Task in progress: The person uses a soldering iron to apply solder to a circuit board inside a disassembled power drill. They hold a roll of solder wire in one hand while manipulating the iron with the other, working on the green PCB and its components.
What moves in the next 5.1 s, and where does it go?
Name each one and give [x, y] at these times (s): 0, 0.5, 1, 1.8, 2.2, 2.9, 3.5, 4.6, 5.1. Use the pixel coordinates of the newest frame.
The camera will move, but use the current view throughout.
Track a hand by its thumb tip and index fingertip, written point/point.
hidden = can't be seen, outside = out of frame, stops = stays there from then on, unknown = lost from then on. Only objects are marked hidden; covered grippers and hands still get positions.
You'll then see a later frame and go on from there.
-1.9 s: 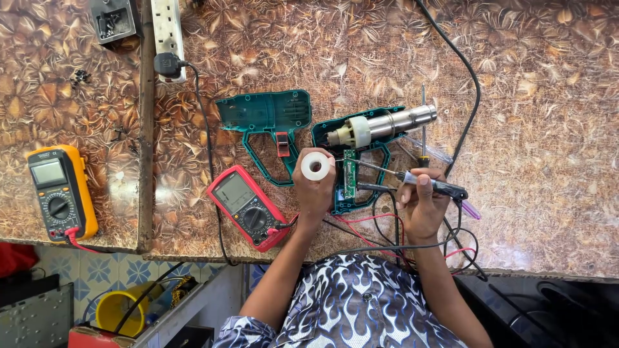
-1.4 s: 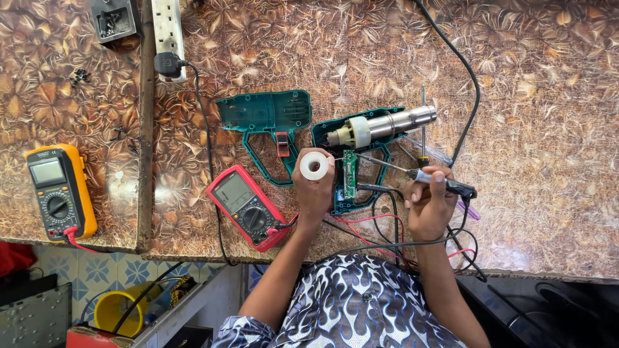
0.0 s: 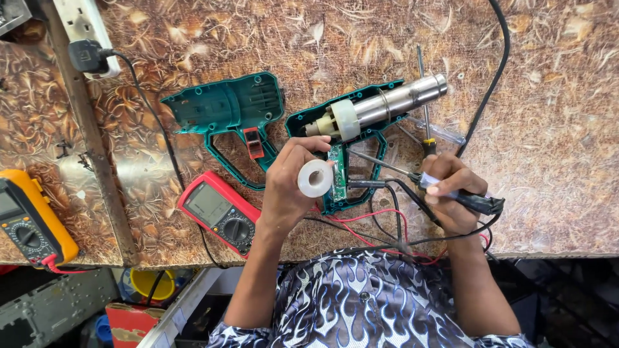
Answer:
soldering iron: [428, 182] [424, 181] [423, 183] [420, 185] [420, 185] [420, 185] [427, 185] [600, 215] [462, 209]
white spool of solder wire: [315, 179] [322, 173] [321, 174] [323, 174] [324, 175] [316, 172] [304, 171] [278, 222] [298, 219]
left hand: [334, 163]/[320, 169] [338, 157]/[325, 165] [340, 158]/[326, 166] [340, 159]/[327, 167] [340, 160]/[328, 167] [336, 156]/[324, 164] [327, 152]/[313, 161] [312, 207]/[303, 210] [332, 209]/[324, 218]
right hand: [428, 197]/[434, 194] [422, 196]/[426, 195] [419, 198]/[423, 199] [418, 200]/[419, 200] [417, 201]/[418, 202] [418, 201]/[419, 203] [421, 198]/[425, 202] [586, 227]/[595, 231] [475, 215]/[476, 209]

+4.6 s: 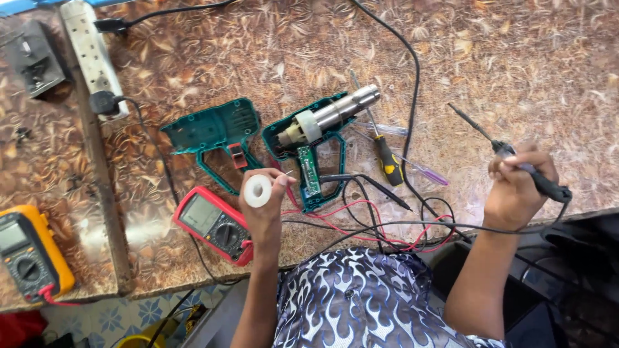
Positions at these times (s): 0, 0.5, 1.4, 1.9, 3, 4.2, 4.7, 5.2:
soldering iron: [510, 155] [410, 172] [373, 158] [369, 152] [370, 146] [351, 213] stops
white spool of solder wire: [257, 190] [276, 194] [279, 187] [278, 187] [276, 186] [278, 188] [285, 191] [287, 190]
left hand: [284, 175]/[277, 180] [303, 182]/[298, 192] [306, 174]/[298, 176] [302, 174]/[294, 177] stops
right hand: [504, 167]/[511, 168] [421, 175]/[420, 169] [386, 150]/[376, 151] [382, 144]/[372, 146] [380, 136]/[370, 139] [352, 227]/[347, 233] [352, 220]/[349, 232] [354, 216]/[349, 231]

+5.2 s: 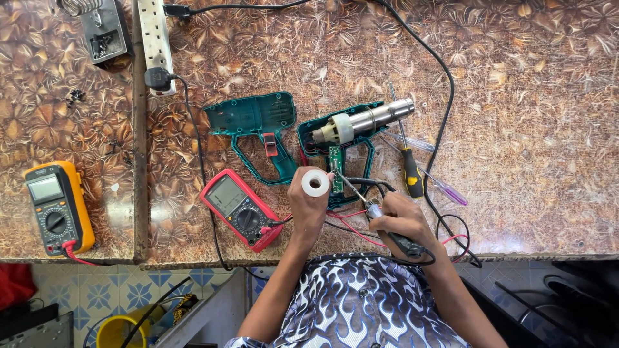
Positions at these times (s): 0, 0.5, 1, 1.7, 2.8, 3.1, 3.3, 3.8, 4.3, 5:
soldering iron: [375, 211] [375, 210] [374, 211] [376, 210] [377, 208] [377, 208] [377, 208] [378, 206] [379, 205] [389, 205]
right hand: [378, 217]/[371, 231] [377, 217]/[369, 230] [376, 219]/[369, 230] [377, 217]/[368, 229] [379, 218]/[369, 226] [379, 217]/[369, 224] [379, 217]/[371, 225] [378, 215]/[371, 224] [377, 216]/[369, 224] [386, 212]/[380, 216]

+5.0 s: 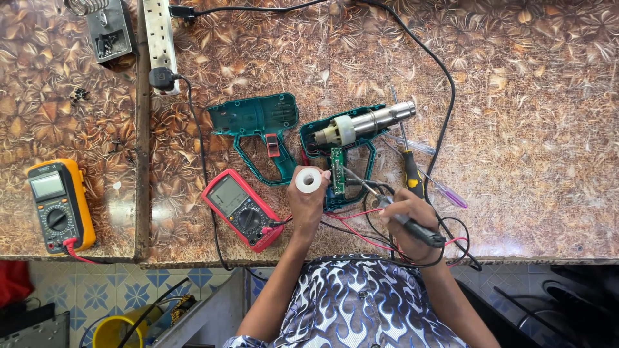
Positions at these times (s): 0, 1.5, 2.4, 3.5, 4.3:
soldering iron: [390, 206] [520, 190] [509, 190] [413, 183] [424, 180]
right hand: [387, 213]/[381, 217] [525, 197]/[521, 193] [514, 192]/[507, 187] [423, 181]/[413, 175] [438, 180]/[428, 173]

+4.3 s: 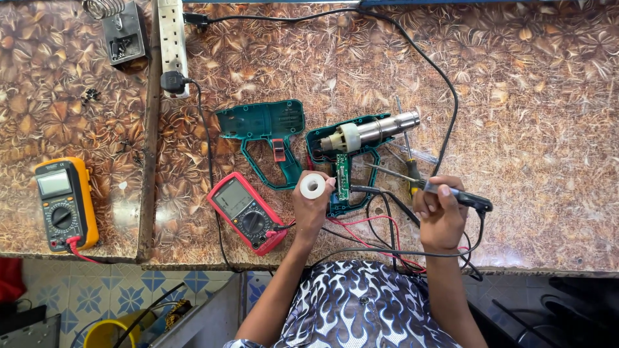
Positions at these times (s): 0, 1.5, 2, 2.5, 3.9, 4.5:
soldering iron: [429, 187] [399, 131] [399, 131] [400, 133] [421, 153] [394, 190]
right hand: [444, 187]/[433, 179] [406, 125]/[402, 123] [406, 127]/[401, 124] [407, 127]/[402, 125] [433, 149]/[433, 146] [395, 199]/[400, 198]

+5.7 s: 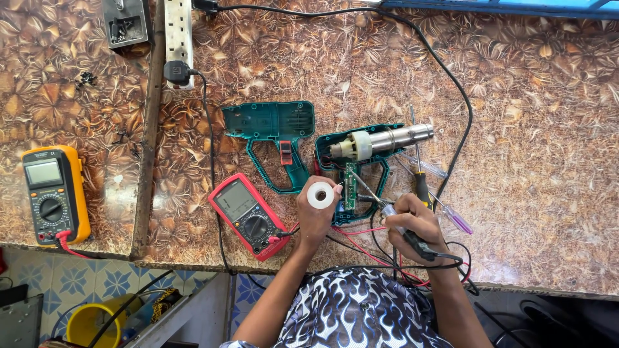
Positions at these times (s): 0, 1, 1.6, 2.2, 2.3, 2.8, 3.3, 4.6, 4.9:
soldering iron: [390, 211] [392, 206] [395, 203] [396, 204] [397, 203] [402, 204] [416, 199] [411, 191] [411, 191]
right hand: [391, 223]/[387, 226] [392, 215]/[389, 219] [393, 211]/[393, 212] [395, 212]/[395, 216] [395, 212]/[395, 216] [399, 214]/[400, 216] [429, 194]/[428, 194] [429, 184]/[421, 187] [430, 184]/[421, 189]

